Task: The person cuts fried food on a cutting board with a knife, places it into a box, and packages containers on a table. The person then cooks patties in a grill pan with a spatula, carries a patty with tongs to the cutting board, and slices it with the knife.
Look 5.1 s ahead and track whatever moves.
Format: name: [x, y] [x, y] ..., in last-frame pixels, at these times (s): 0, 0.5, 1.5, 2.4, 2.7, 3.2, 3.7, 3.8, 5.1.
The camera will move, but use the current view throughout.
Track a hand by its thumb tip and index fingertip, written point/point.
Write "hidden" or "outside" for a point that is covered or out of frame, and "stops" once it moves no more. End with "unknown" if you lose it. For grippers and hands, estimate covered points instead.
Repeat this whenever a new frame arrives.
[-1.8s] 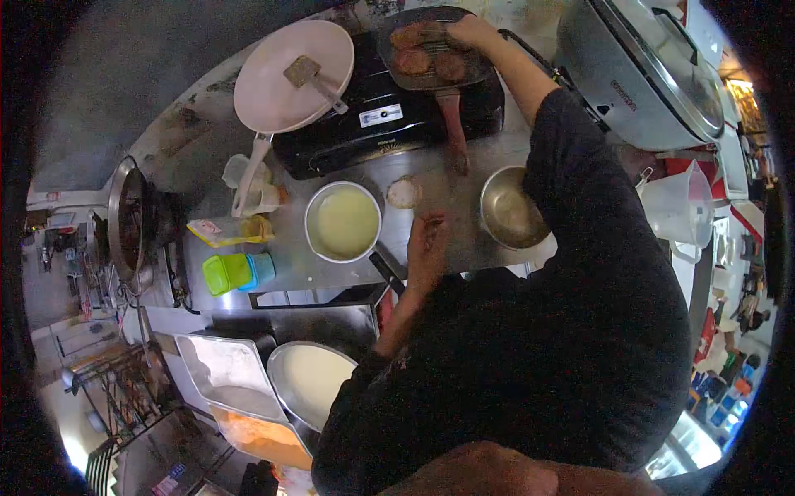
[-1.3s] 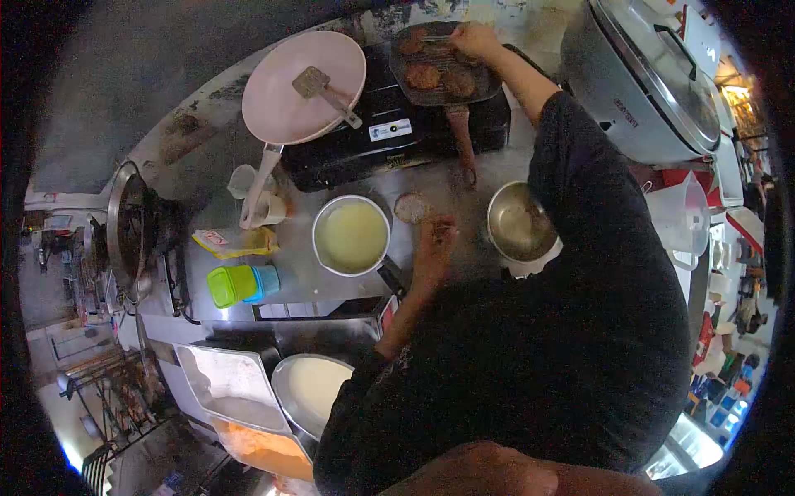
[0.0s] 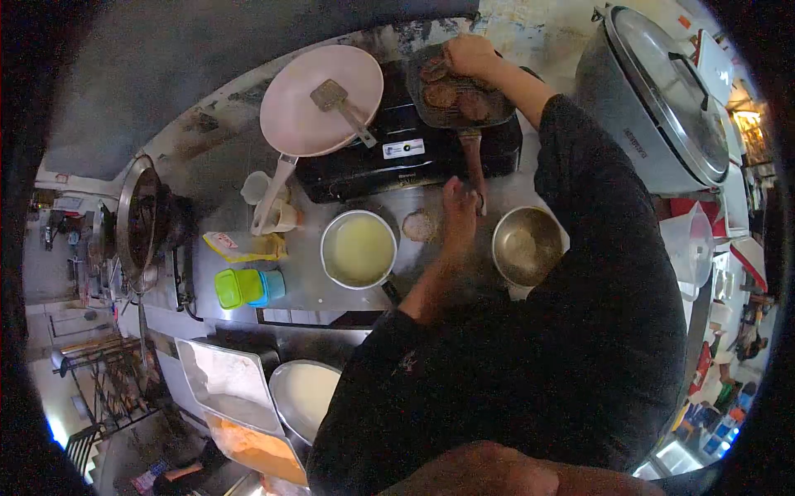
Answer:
metal tongs: hidden [455, 70] [445, 64] [459, 102] [480, 96] [465, 100] [461, 91] stops
stacked pair of browned patties: [440, 95] [440, 95] [440, 95] [440, 95] [440, 95] [442, 120] [436, 107] [438, 105] [449, 116]
right hand: [454, 57]/[457, 52] [461, 64]/[469, 54] [452, 64]/[460, 54] [466, 101]/[466, 82] [486, 94]/[501, 95] [477, 101]/[490, 110] [475, 89]/[478, 99] [474, 87]/[478, 96] [472, 90]/[481, 83]

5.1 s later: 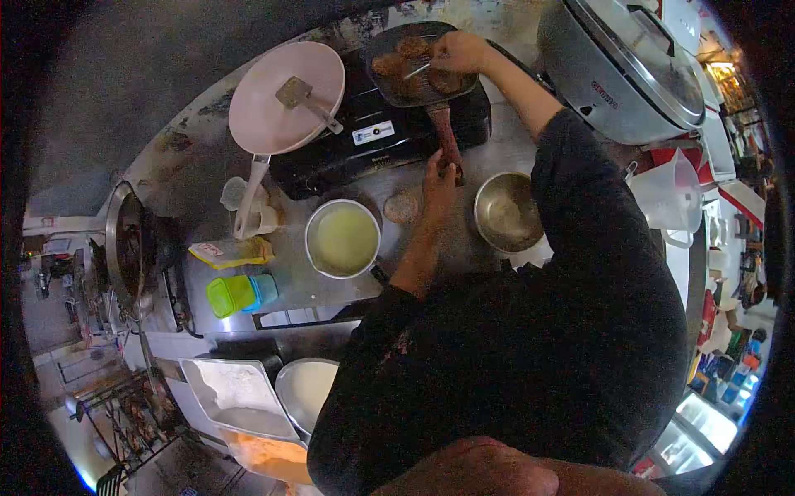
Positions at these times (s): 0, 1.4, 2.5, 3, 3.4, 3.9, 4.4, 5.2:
metal tongs: [419, 69] [431, 63] [392, 61] [381, 66] [392, 59] [378, 76] [402, 64] [417, 39]
stacked pair of browned patties: [405, 84] [410, 77] [385, 73] [381, 76] [379, 74] [373, 73] [391, 70] [393, 46]
right hand: [432, 65]/[440, 57] [436, 57]/[450, 66] [407, 56]/[414, 51] [394, 59]/[417, 52] [412, 62]/[426, 61] [386, 99]/[394, 90] [413, 65]/[426, 58] [422, 45]/[437, 45]

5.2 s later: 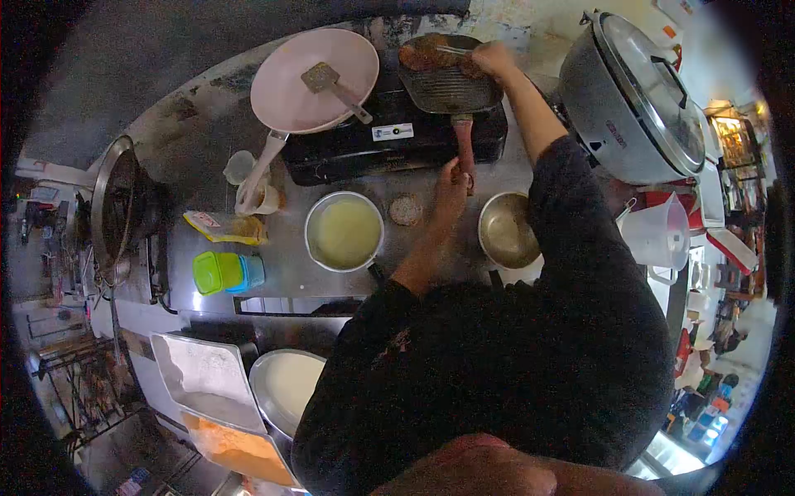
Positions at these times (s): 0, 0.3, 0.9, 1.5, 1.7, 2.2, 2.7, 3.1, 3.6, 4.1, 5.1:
metal tongs: [455, 51] [447, 54] [499, 55] [647, 173] [655, 218] [632, 230] [629, 208] [638, 220] [643, 240] [636, 230] [638, 226]
square grill pan with red handle: [450, 74] [447, 75] [458, 72] [468, 73] [476, 75] [458, 73] stops
stacked pair of browned patties: [430, 52] [425, 51] [470, 48] [640, 143] [651, 188] [627, 197] [622, 176] [631, 189] [638, 211] [628, 203] [629, 198]
raw pink patties: [405, 211] [405, 211] [405, 211] [405, 211] [405, 211] [405, 211] [403, 217] [428, 218] [473, 65] [459, 78] [446, 85]
left hand: [465, 173]/[457, 156] [474, 173]/[462, 155] [444, 161]/[442, 155] [476, 170]/[456, 159] [486, 170]/[469, 162] [479, 165]/[459, 167] [424, 228]/[419, 196] [434, 242]/[437, 211] [479, 85]/[473, 57] [465, 78]/[453, 49] [461, 72]/[452, 50]
right hand: [460, 57]/[471, 60] [453, 48]/[467, 51] [511, 67]/[520, 73] [651, 197]/[640, 197] [659, 239]/[647, 235] [634, 252]/[622, 249] [634, 232]/[622, 229] [643, 243]/[630, 239] [648, 259]/[638, 258] [641, 252]/[631, 251] [644, 247]/[632, 246]

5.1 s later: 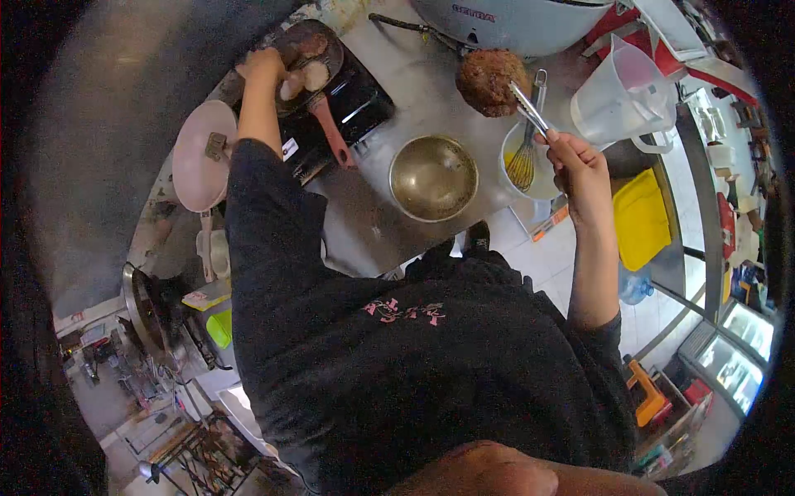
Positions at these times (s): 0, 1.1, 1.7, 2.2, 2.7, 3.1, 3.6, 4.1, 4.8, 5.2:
metal tongs: [530, 110] [304, 68] [480, 79] [695, 399] [709, 409] [728, 390] hidden hidden hidden hidden
stacked pair of browned patties: [492, 82] [307, 64] [368, 24] [698, 322] [711, 378] [728, 368] [767, 281] hidden hidden hidden
left hand: [289, 74]/[272, 61] [370, 282]/[366, 275] [510, 323]/[512, 311] [542, 313]/[535, 309] [645, 334]/[642, 329] [701, 375]/[700, 372] [718, 312]/[715, 305] [753, 268]/[750, 265] [736, 200]/[734, 203] [730, 115]/[727, 116]
right hand: [555, 134]/[539, 140] [313, 67]/[329, 64] [508, 102]/[491, 113] [688, 410]/[685, 404] [706, 415]/[704, 411] [725, 395]/[724, 392] unknown

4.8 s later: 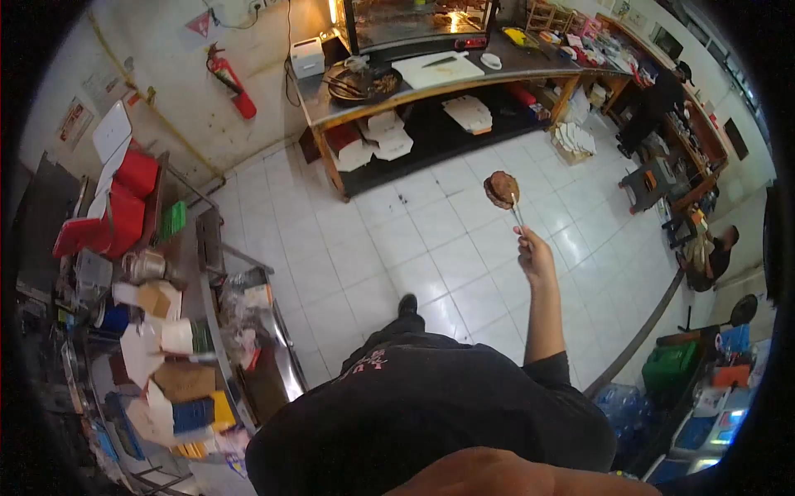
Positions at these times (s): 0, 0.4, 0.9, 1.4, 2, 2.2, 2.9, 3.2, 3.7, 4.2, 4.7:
metal tongs: [517, 213] [476, 98] [447, 67] [431, 47] hidden hidden hidden hidden hidden hidden hidden
stacked pair of browned patties: [502, 190] [469, 106] [441, 80] [435, 71] stops
left hand: [344, 376]/[343, 379] [337, 218]/[340, 222] [362, 140]/[361, 144] [359, 72]/[341, 70] [333, 60]/[329, 57] [347, 50]/[346, 46] [368, 34]/[365, 33] [393, 28]/[392, 27] [427, 24]/[427, 22] stops
right hand: [525, 227]/[516, 231] [482, 103]/[478, 108] [448, 69]/[449, 73] [429, 48]/[433, 51] [341, 57]/[344, 56] [356, 56]/[356, 54] [375, 34]/[364, 36] [407, 16]/[394, 19] [429, 9]/[421, 17] [430, 22]/[420, 32] [435, 29]/[425, 33]

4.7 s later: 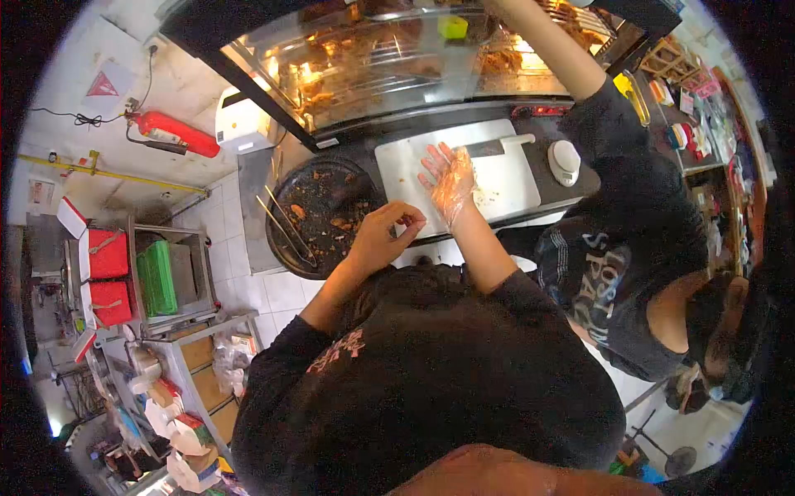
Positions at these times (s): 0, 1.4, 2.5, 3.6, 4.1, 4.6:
open paper takeout box: hidden hidden [187, 470] [187, 470] [180, 468] [144, 424]
left hand: [421, 224]/[418, 219] [364, 17]/outside [216, 391]/[212, 386] [172, 470]/[166, 474] [170, 473]/[173, 476] [139, 438]/[140, 443]
right hand: [463, 149]/[439, 144] [456, 164]/[441, 159] [141, 345]/[146, 348] [122, 314]/[127, 312] [92, 313]/[90, 314] [91, 315]/[91, 313]

